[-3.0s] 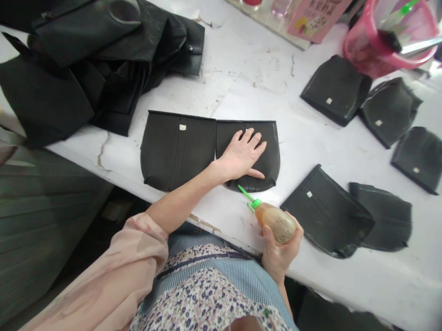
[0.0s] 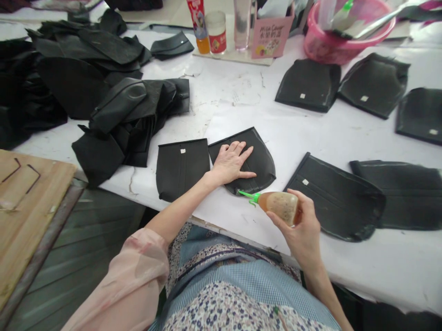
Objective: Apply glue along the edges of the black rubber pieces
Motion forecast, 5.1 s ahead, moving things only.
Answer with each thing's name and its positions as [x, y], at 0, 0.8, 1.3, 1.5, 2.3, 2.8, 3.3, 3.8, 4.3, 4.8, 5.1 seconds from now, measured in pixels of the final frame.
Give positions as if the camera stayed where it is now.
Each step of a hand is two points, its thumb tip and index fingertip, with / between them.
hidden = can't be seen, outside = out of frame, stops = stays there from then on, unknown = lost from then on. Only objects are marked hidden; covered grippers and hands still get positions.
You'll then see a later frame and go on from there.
amber glue bottle with green nozzle: [278, 206] [312, 208] [330, 212] [337, 212] [313, 215] [305, 211] [301, 211] [299, 212] [293, 215] [280, 216] [268, 216]
left hand: [254, 173]/[251, 148] [260, 170]/[252, 148] [248, 181]/[252, 154] [255, 179]/[251, 153] [263, 175]/[251, 151] [256, 173]/[243, 153] [256, 173]/[243, 152] [258, 172]/[243, 153] [259, 173]/[243, 153] [257, 172]/[242, 153] [249, 170]/[239, 157]
right hand: [268, 210]/[288, 191] [311, 207]/[316, 198] [328, 215]/[334, 200] [335, 212]/[342, 199] [299, 217]/[334, 202] [292, 213]/[324, 200] [288, 210]/[316, 198] [284, 212]/[315, 199] [280, 217]/[308, 203] [268, 219]/[293, 203] [258, 220]/[279, 203]

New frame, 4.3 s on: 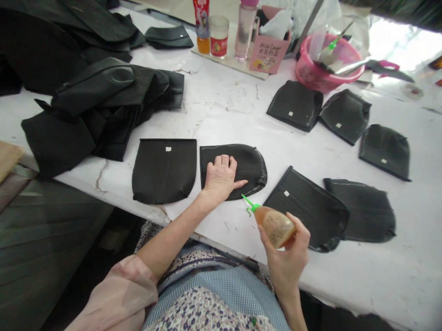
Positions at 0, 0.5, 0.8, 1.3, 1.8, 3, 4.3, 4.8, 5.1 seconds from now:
amber glue bottle with green nozzle: [274, 225] [261, 225] [250, 225] [242, 222] [286, 210] [219, 142] [220, 158] [222, 169] [223, 174]
black rubber piece with white sticker: [233, 171] [233, 172] [233, 173] [233, 172] [240, 166] [226, 164] stops
left hand: [245, 180]/[232, 158] [244, 179]/[231, 159] [236, 176]/[228, 162] [234, 174]/[227, 161] [240, 168]/[231, 158] [181, 159]/[180, 146] stops
right hand: [261, 226]/[288, 214] [250, 227]/[275, 213] [240, 228]/[262, 212] [234, 226]/[252, 209] [300, 217]/[282, 198] [208, 145]/[227, 129] [210, 162]/[227, 144] [213, 175]/[230, 155] [214, 181]/[231, 161]

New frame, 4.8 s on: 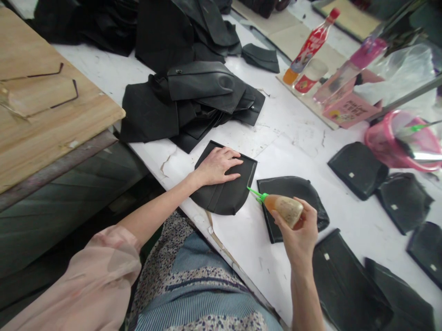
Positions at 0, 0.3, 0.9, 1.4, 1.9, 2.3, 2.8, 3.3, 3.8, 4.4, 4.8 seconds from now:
amber glue bottle with green nozzle: [283, 209] [282, 215] [279, 227] [277, 226] [275, 234] [273, 238] [272, 236] [271, 242] [272, 242] [274, 237] [272, 243]
left hand: [239, 175]/[242, 164] [239, 175]/[243, 163] [239, 175]/[242, 164] [235, 208]/[241, 177] [232, 207]/[241, 178] stops
right hand: [273, 211]/[295, 199] [273, 218]/[294, 205] [269, 230]/[291, 217] [268, 229]/[288, 217] [265, 238]/[286, 224] [265, 241]/[285, 228] [264, 237]/[282, 226] [262, 245]/[283, 231] [262, 245]/[283, 231] [263, 239]/[287, 227] [264, 245]/[283, 233]

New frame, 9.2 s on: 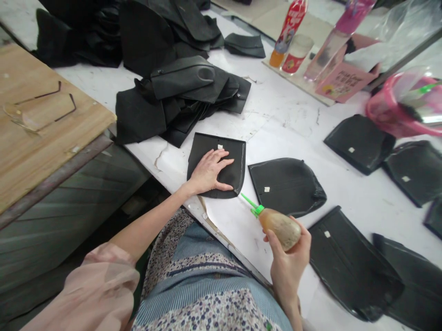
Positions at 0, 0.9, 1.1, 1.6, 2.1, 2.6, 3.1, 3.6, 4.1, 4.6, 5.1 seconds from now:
amber glue bottle with green nozzle: [279, 227] [270, 221] [268, 220] [268, 223] [268, 224] [266, 222] [264, 223] stops
right hand: [269, 230]/[291, 218] [260, 223]/[285, 214] [258, 221]/[281, 212] [257, 225]/[282, 214] [256, 227]/[282, 215] [255, 226]/[279, 214] [253, 225]/[276, 214] stops

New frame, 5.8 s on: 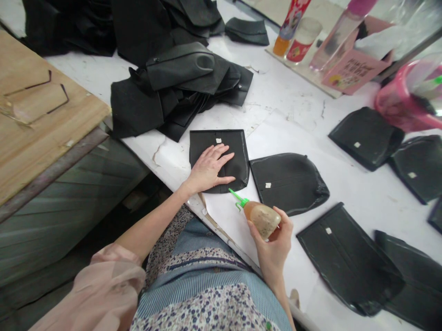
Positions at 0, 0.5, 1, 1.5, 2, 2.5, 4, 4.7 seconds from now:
amber glue bottle with green nozzle: [261, 218] [261, 218] [259, 219] [258, 219] [258, 219] [253, 218] [248, 217] [245, 217]
left hand: [233, 177]/[234, 155] [233, 178]/[234, 155] [233, 177]/[233, 155] [234, 176]/[234, 154] [228, 176]/[231, 156] [223, 171]/[225, 152] [222, 169]/[220, 152] [219, 170]/[217, 152]
right hand: [250, 221]/[274, 209] [250, 221]/[274, 209] [247, 222]/[271, 209] [246, 222]/[270, 209] [247, 221]/[270, 208] [242, 221]/[265, 208] [237, 221]/[258, 206] [234, 221]/[256, 205]

